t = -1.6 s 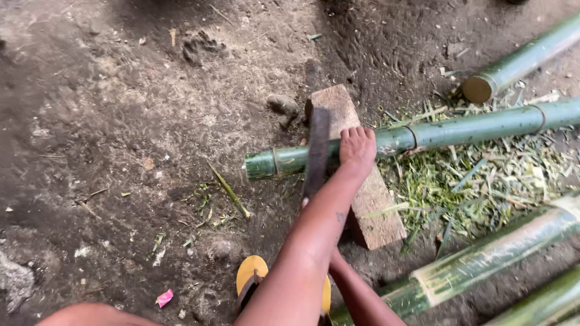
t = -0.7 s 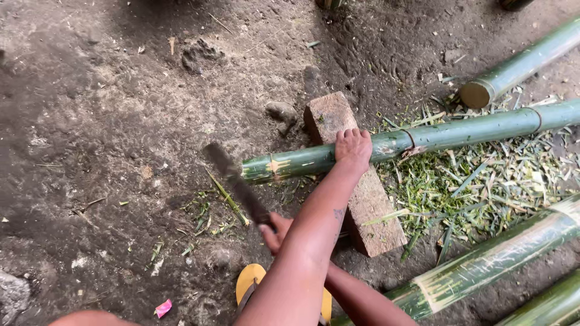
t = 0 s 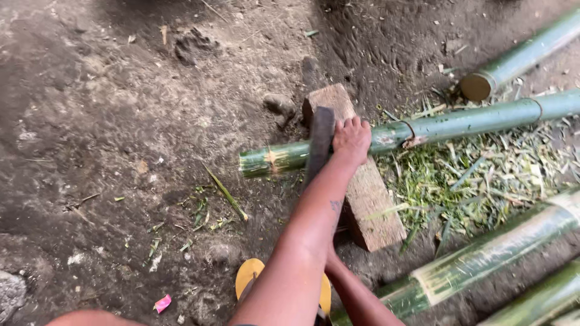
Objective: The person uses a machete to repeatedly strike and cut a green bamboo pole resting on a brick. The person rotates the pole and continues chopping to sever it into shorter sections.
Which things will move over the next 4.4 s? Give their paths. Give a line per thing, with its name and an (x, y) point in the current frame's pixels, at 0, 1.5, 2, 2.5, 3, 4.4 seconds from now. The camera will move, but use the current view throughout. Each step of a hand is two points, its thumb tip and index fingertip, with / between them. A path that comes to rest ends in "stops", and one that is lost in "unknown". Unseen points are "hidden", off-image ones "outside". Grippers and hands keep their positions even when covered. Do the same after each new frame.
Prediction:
machete: (318, 156) (294, 171) (325, 168) (246, 192) (273, 176) (328, 162)
left hand: (365, 159)/(362, 124) (367, 152)/(365, 131) (369, 152)/(368, 129) (367, 153)/(366, 130) (367, 157)/(366, 130) (372, 172)/(368, 131)
right hand: (288, 210)/(289, 211) (297, 217)/(296, 214) (295, 222)/(296, 221) (271, 234)/(278, 233) (277, 225)/(284, 229) (306, 223)/(313, 212)

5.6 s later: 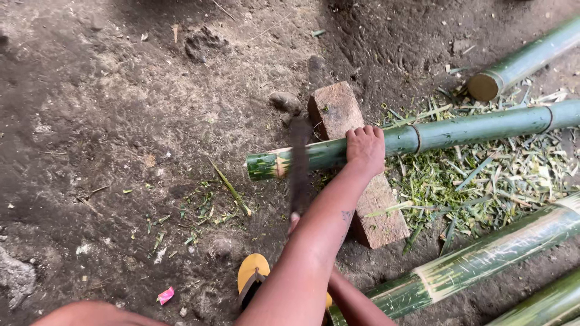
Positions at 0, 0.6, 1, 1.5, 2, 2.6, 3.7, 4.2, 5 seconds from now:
machete: (299, 172) (284, 170) (244, 190) (289, 174) (335, 166) (290, 180) (286, 181) (301, 167) (382, 196)
long green bamboo pole: (449, 133) (448, 132) (447, 133) (448, 139) (452, 141) (450, 138) (454, 137) (453, 137) (469, 136)
left hand: (379, 165)/(371, 125) (371, 159)/(370, 127) (375, 160)/(372, 124) (380, 178)/(367, 135) (378, 178)/(373, 137) (378, 174)/(370, 139) (380, 171)/(373, 140) (394, 159)/(382, 134) (318, 161)/(323, 138)
right hand: (289, 228)/(292, 226) (292, 221)/(294, 222) (262, 231)/(267, 233) (289, 229)/(294, 222) (302, 229)/(307, 222) (293, 237)/(298, 233) (290, 234)/(294, 237) (297, 226)/(296, 220) (374, 251)/(395, 228)

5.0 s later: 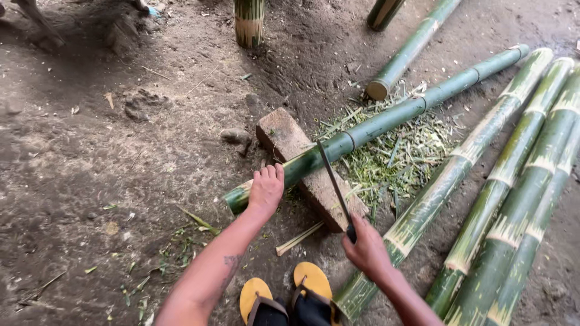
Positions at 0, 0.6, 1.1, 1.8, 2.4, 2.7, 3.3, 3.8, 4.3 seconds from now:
machete: (336, 188) (333, 182) (337, 182) (340, 174) (309, 189) (270, 227) (318, 185) (289, 204) (294, 203)
long green bamboo pole: (377, 126) (379, 140) (355, 155) stops
left hand: (276, 179)/(275, 158) (263, 230)/(247, 212) (243, 232)/(232, 231) (264, 250)/(243, 229) (262, 255)/(239, 224) (255, 256)/(236, 246) (263, 250)/(242, 236) (264, 251)/(242, 236) (260, 256)/(237, 240)
right hand: (345, 234)/(354, 210) (368, 216)/(355, 200) (359, 224)/(354, 198) (361, 218)/(350, 194) (346, 222)/(335, 195) (326, 233)/(318, 222) (334, 225)/(331, 200) (326, 234)/(317, 212) (334, 230)/(323, 210)

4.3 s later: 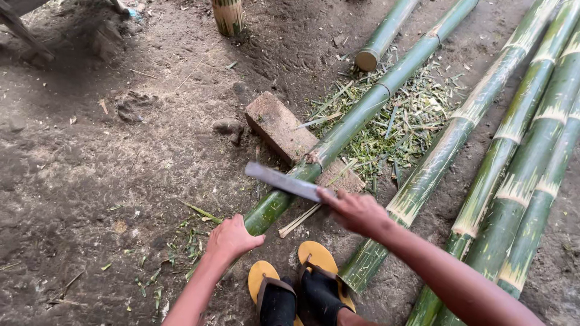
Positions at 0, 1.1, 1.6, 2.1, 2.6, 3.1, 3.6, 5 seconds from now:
machete: (292, 185) (301, 178) (334, 145) (396, 117) (308, 166) (312, 163) (293, 182) (339, 151)
left hand: (262, 239)/(240, 226) (273, 235)/(252, 223) (269, 237)/(249, 225) (266, 237)/(247, 226) (267, 233)/(245, 219) (270, 230)/(248, 215) (271, 231)/(250, 213) (254, 233)/(234, 208)
right hand: (334, 207)/(321, 188) (340, 202)/(334, 190) (356, 173)/(350, 157) (401, 143)/(402, 134) (332, 204)/(325, 183) (335, 204)/(328, 178) (332, 210)/(323, 187) (363, 190)/(353, 169)

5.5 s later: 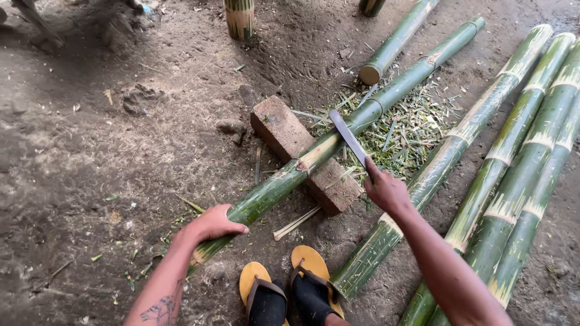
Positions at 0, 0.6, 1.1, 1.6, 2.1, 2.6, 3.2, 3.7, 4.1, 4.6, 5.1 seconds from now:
machete: (353, 145) (356, 150) (337, 158) (329, 164) (314, 172) (319, 178) (286, 193) (276, 206) (300, 176) (294, 190) (279, 201)
left hand: (243, 232)/(234, 221) (252, 232)/(237, 219) (257, 235)/(238, 221) (253, 233)/(235, 219) (253, 231)/(238, 219) (255, 236)/(235, 218) (255, 233)/(235, 217) (252, 232)/(237, 224) (251, 231)/(238, 222) (252, 228)/(240, 222) (254, 227)/(240, 224)
right hand: (364, 176)/(361, 160) (369, 178)/(368, 161) (346, 190)/(346, 177) (347, 195)/(348, 182) (339, 198)/(335, 183) (345, 216)/(354, 192) (321, 228)/(314, 206) (318, 227)/(312, 209) (334, 217)/(323, 196) (327, 221)/(320, 203) (321, 221)/(311, 201)

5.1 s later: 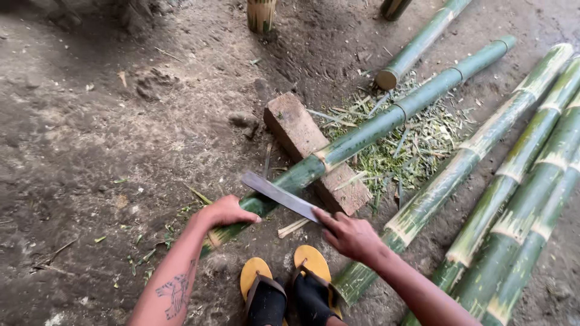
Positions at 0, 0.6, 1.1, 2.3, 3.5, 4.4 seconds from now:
machete: (286, 199) (330, 177) (330, 172) (315, 185) (311, 187) (351, 165)
long green bamboo pole: (357, 139) (360, 140) (362, 140) (365, 151) (366, 147) (369, 145)
left hand: (259, 222)/(244, 219) (262, 227)/(253, 228) (263, 221)/(253, 225) (262, 235)/(243, 215) (262, 229)/(245, 214) (262, 230)/(245, 213)
right hand: (327, 223)/(318, 201) (353, 205)/(347, 190) (355, 203)/(350, 183) (346, 231)/(347, 205) (339, 226)/(354, 224) (363, 199)/(376, 204)

